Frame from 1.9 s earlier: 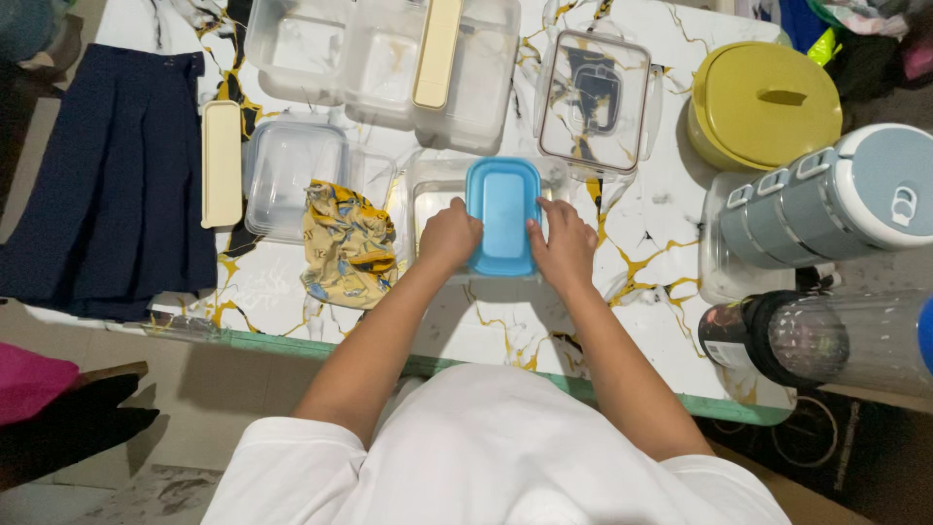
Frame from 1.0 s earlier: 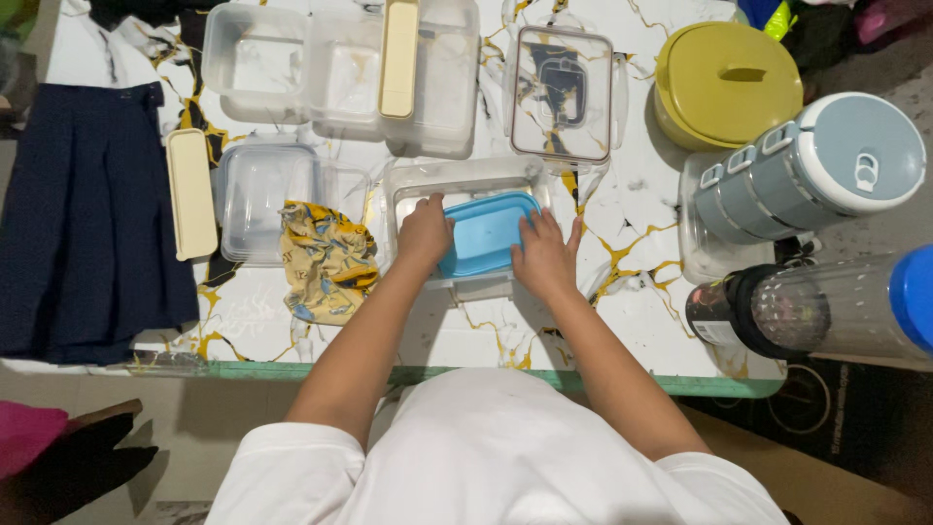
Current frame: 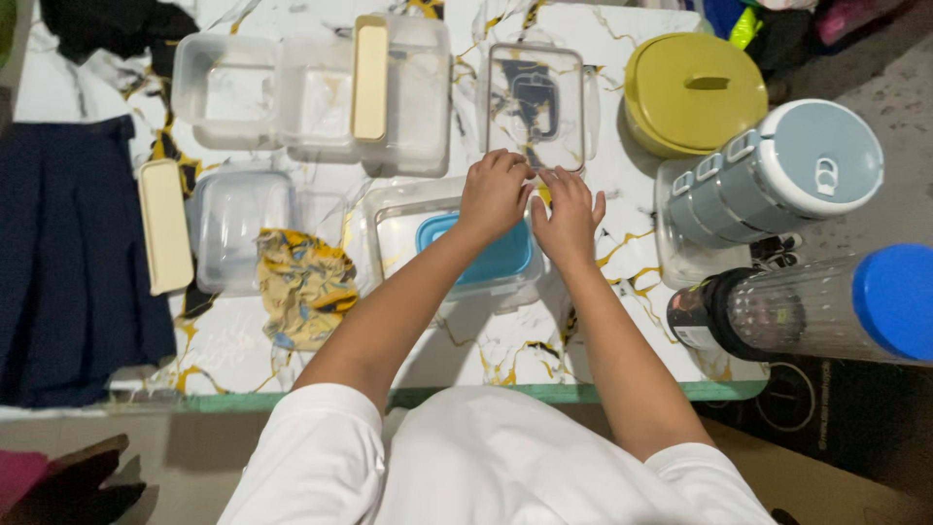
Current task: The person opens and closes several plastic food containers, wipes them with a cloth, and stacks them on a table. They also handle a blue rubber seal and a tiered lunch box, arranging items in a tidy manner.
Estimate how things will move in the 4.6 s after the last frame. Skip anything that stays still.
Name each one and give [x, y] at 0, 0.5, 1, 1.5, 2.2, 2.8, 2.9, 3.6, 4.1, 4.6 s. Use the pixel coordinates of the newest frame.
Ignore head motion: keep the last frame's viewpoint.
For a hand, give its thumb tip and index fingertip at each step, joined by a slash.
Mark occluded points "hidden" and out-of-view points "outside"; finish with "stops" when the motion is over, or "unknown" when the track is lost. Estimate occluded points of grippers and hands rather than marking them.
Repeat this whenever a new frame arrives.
small container with blue lid: [481, 251] [481, 251] [465, 259] [463, 265] [558, 258] stops
large clear storage box: [449, 245] [449, 245] [441, 250] [441, 252] [539, 241] stops
cream cutlery case base: [370, 79] [370, 79] [370, 79] [370, 79] [370, 79] [354, 78] [351, 79] [295, 174] [356, 209] [367, 203]
yellow patterned cloth: [306, 287] [306, 287] [306, 287] [306, 287] [306, 287] [306, 287] [306, 287] [327, 310] [340, 303] [354, 271]
left hand: [526, 189]/[528, 176] [567, 199]/[567, 189] [487, 252]/[476, 222] [483, 255]/[473, 232] [509, 246]/[506, 221] [363, 129]/[320, 118] [357, 139]/[322, 137] [277, 223]/[279, 177] [323, 223]/[344, 212] [335, 230]/[354, 218]
right hand: [537, 203]/[544, 174] [577, 221]/[583, 198] [507, 257]/[515, 226] [513, 256]/[518, 228] [612, 255]/[612, 221] [411, 232]/[403, 212] [398, 236]/[389, 216] [331, 286]/[323, 256] [341, 275]/[338, 244] [355, 242]/[371, 212]

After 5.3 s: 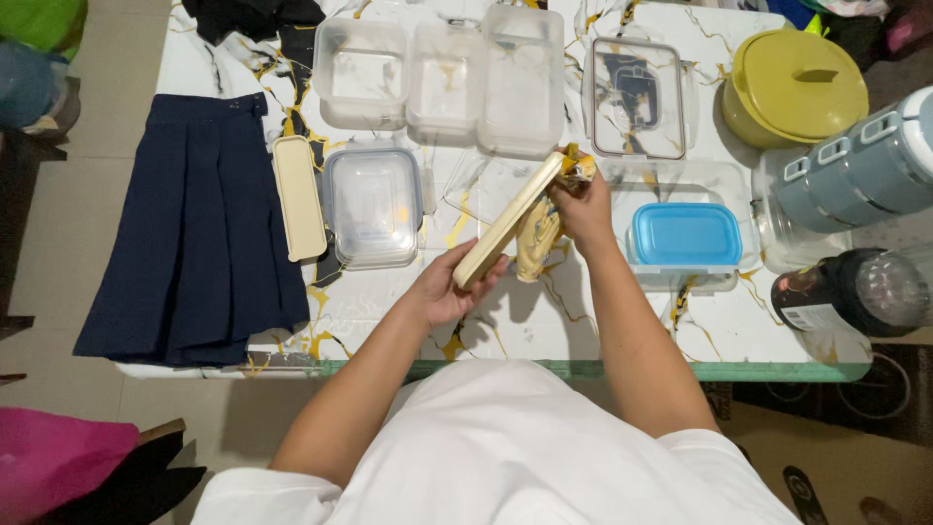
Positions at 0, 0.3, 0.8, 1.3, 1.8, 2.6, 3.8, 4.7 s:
cream cutlery case base: [509, 220] [482, 188] [494, 222] [486, 224] [503, 216] [503, 216] [503, 216] [511, 230]
cream cutlery case lid: [299, 198] [299, 198] [299, 198] [299, 198] [282, 200] [448, 223] [498, 192] [500, 217]
yellow patterned cloth: [547, 219] [528, 217] [508, 167] [535, 214] [439, 265] [470, 203] [553, 204] [550, 296]
left hand: [470, 234]/[506, 250] [467, 244]/[466, 210] [489, 255]/[494, 220] [465, 258]/[475, 235] [307, 240]/[273, 224] [413, 220]/[448, 214] [480, 245]/[446, 195] [477, 256]/[457, 216]
right hand: [549, 188]/[559, 156] [533, 196]/[549, 172] [498, 194]/[510, 169] [552, 173]/[558, 164] [442, 222]/[440, 215] [474, 175]/[471, 160] [575, 154]/[596, 133] [531, 250]/[538, 239]

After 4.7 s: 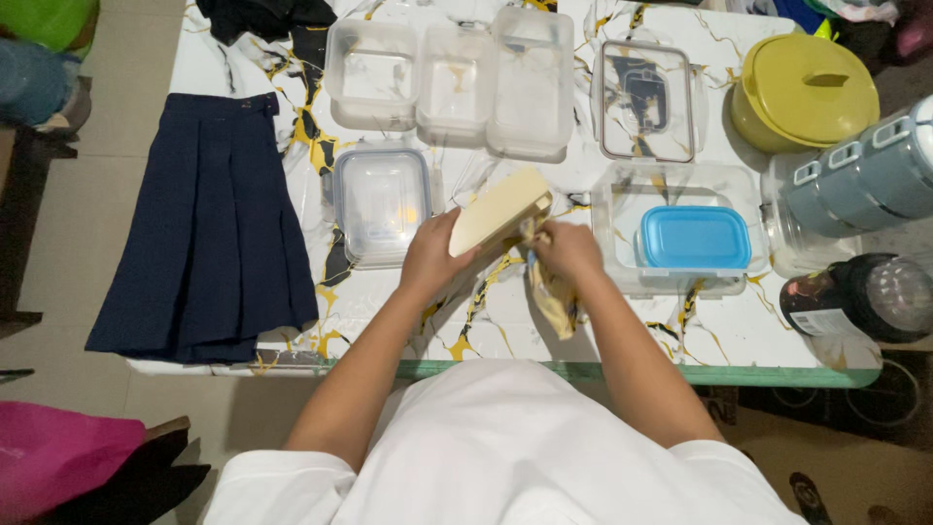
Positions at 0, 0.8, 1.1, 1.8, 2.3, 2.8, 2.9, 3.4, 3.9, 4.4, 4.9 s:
cream cutlery case base: [510, 223] [518, 231] [521, 203] [476, 198] [497, 231] [525, 210] [527, 210] [536, 208] [565, 186] [594, 195] [655, 178]
cream cutlery case lid: [499, 209] [518, 222] [521, 195] [476, 190] [494, 228] [525, 205] [527, 205] [538, 202] [564, 181] [598, 190] [664, 170]
left hand: [476, 249]/[455, 209] [479, 268]/[473, 217] [472, 217]/[443, 189] [450, 186]/[455, 176] [499, 218]/[496, 197] [504, 224]/[502, 197] [504, 224]/[504, 197] [492, 223]/[484, 202] [511, 214]/[505, 196] [540, 217]/[538, 205] [613, 180]/[615, 166]
right hand: [530, 242]/[537, 231] [550, 209]/[575, 196] [594, 183]/[593, 173] [552, 198]/[530, 199] [519, 210]/[514, 195] [552, 200]/[554, 174] [550, 212]/[552, 184] [602, 184]/[591, 175] [547, 192]/[536, 186] [592, 195]/[584, 188] [657, 226]/[682, 200]

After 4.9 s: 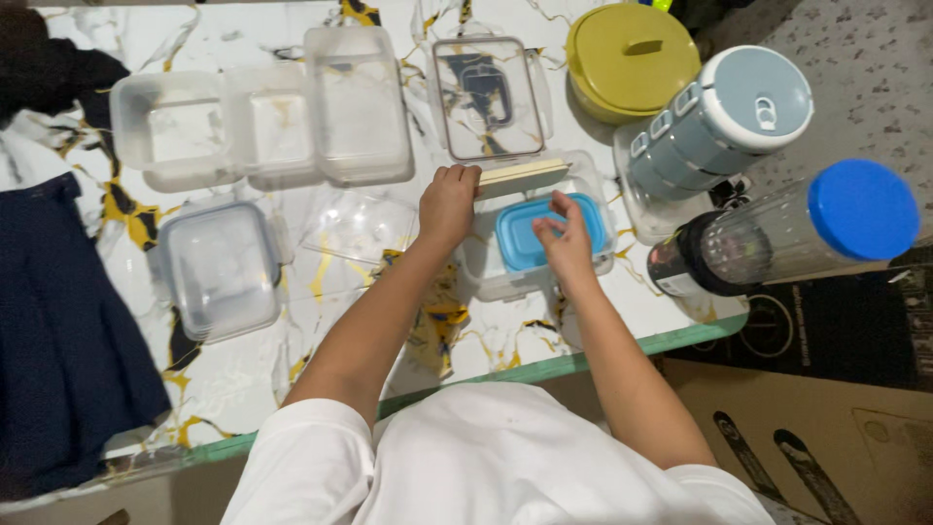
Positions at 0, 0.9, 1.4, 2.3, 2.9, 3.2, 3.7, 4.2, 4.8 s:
clear lid with dark handle: [488, 98] [488, 98] [488, 98] [488, 98] [489, 74] [494, 71] [509, 111] [541, 208] [532, 211]
cream cutlery case base: [515, 181] [515, 197] [524, 193] [523, 202] stops
cream cutlery case lid: [515, 175] [515, 193] [523, 190] [522, 199] stops
left hand: [478, 188]/[477, 174] [491, 223]/[495, 210] [495, 222]/[485, 194] [443, 165]/[445, 153] [454, 124]/[446, 99] [442, 114]/[436, 83] [389, 129]/[367, 109] [467, 205]/[433, 204] [458, 212]/[427, 215]
right hand: [536, 224]/[556, 193] [528, 207]/[550, 191] [520, 208]/[536, 177] [472, 190]/[470, 162] [490, 184]/[496, 152] [500, 164]/[507, 115] [602, 111]/[629, 87] [614, 182]/[636, 172] [597, 191]/[618, 183]

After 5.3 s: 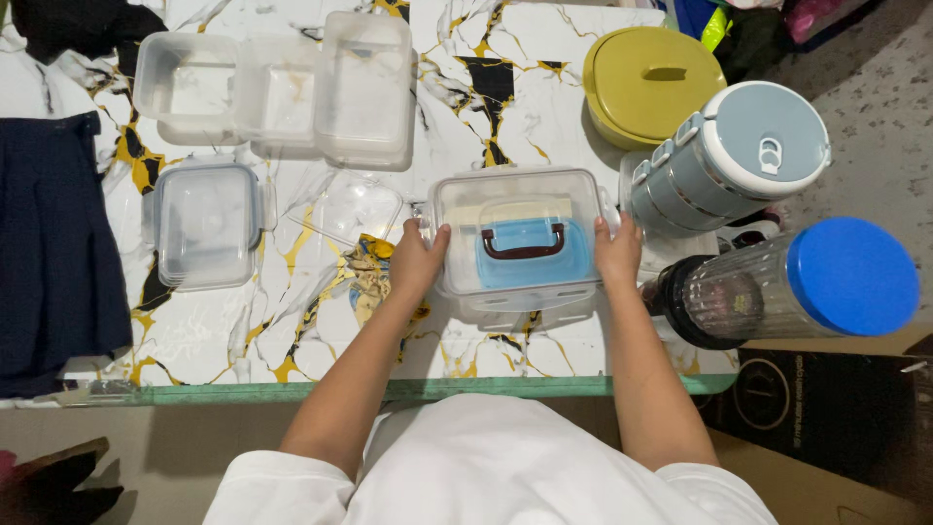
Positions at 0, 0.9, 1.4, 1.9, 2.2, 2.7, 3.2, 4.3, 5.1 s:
small container with blue lid: [531, 254] [531, 254] [531, 254] [531, 254] [531, 254] [531, 254] [531, 254] [531, 254] [539, 231]
left hand: [447, 226]/[417, 222] [443, 242]/[414, 218] [442, 238]/[423, 214] [445, 245]/[428, 242] [456, 245]/[415, 226] [429, 222]/[427, 223] [459, 203]/[432, 182] [509, 182]/[506, 182] [485, 170]/[477, 172]
right hand: [599, 219]/[624, 212] [590, 220]/[607, 203] [588, 224]/[599, 218] [486, 248]/[489, 212] [481, 251]/[483, 214] [483, 252]/[482, 216] [483, 254]/[481, 216] [516, 315]/[512, 258] [542, 280]/[529, 243]

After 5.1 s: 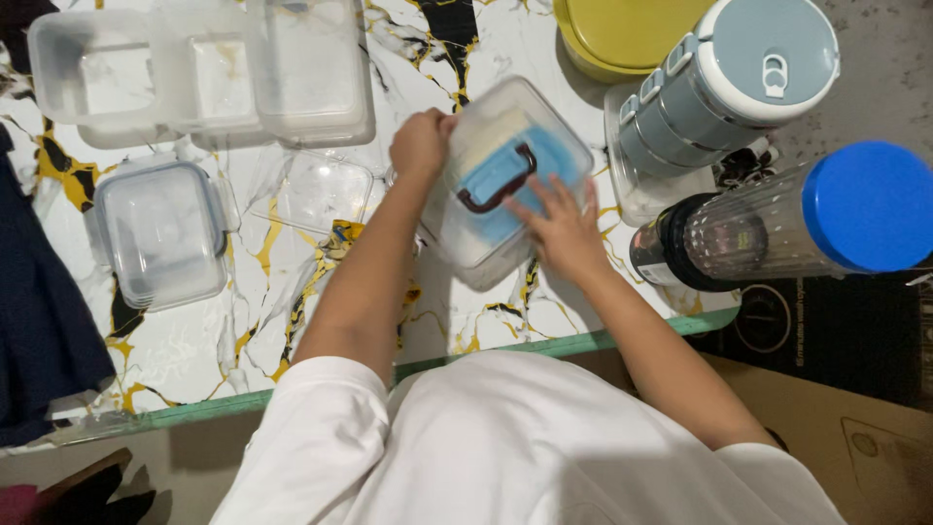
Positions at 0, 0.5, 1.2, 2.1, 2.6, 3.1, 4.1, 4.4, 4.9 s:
small container with blue lid: [520, 184] [511, 144] [493, 37] outside stops
large clear storage box: [504, 187] [491, 155] [477, 54] outside stops
clear lid with dark handle: [504, 174] [493, 147] [479, 45] outside stops
cream cutlery case base: [481, 152] [454, 150] [442, 68] [465, 6] stops
cream cutlery case lid: [481, 149] [454, 147] [441, 64] [465, 2] stops
grey-blue tiered lunch box: [729, 88] [729, 88] [729, 88] [729, 88] [732, 57] [719, 57] [656, 64] [551, 109] [532, 116]
left hand: [452, 121]/[444, 125] [427, 187]/[413, 162] [423, 118]/[407, 95] [535, 139]/[532, 139] [694, 132]/[688, 41] [715, 109]/[713, 16] [629, 76]/[590, 34] [520, 101]/[493, 66] [536, 116]/[529, 56]
right hand: [531, 236]/[511, 198] [518, 207]/[522, 162] [496, 146]/[494, 101] [555, 155]/[565, 120] [615, 190]/[673, 157] [653, 117]/[749, 117] [614, 126]/[721, 99] [527, 177]/[640, 117] [585, 180]/[631, 132]

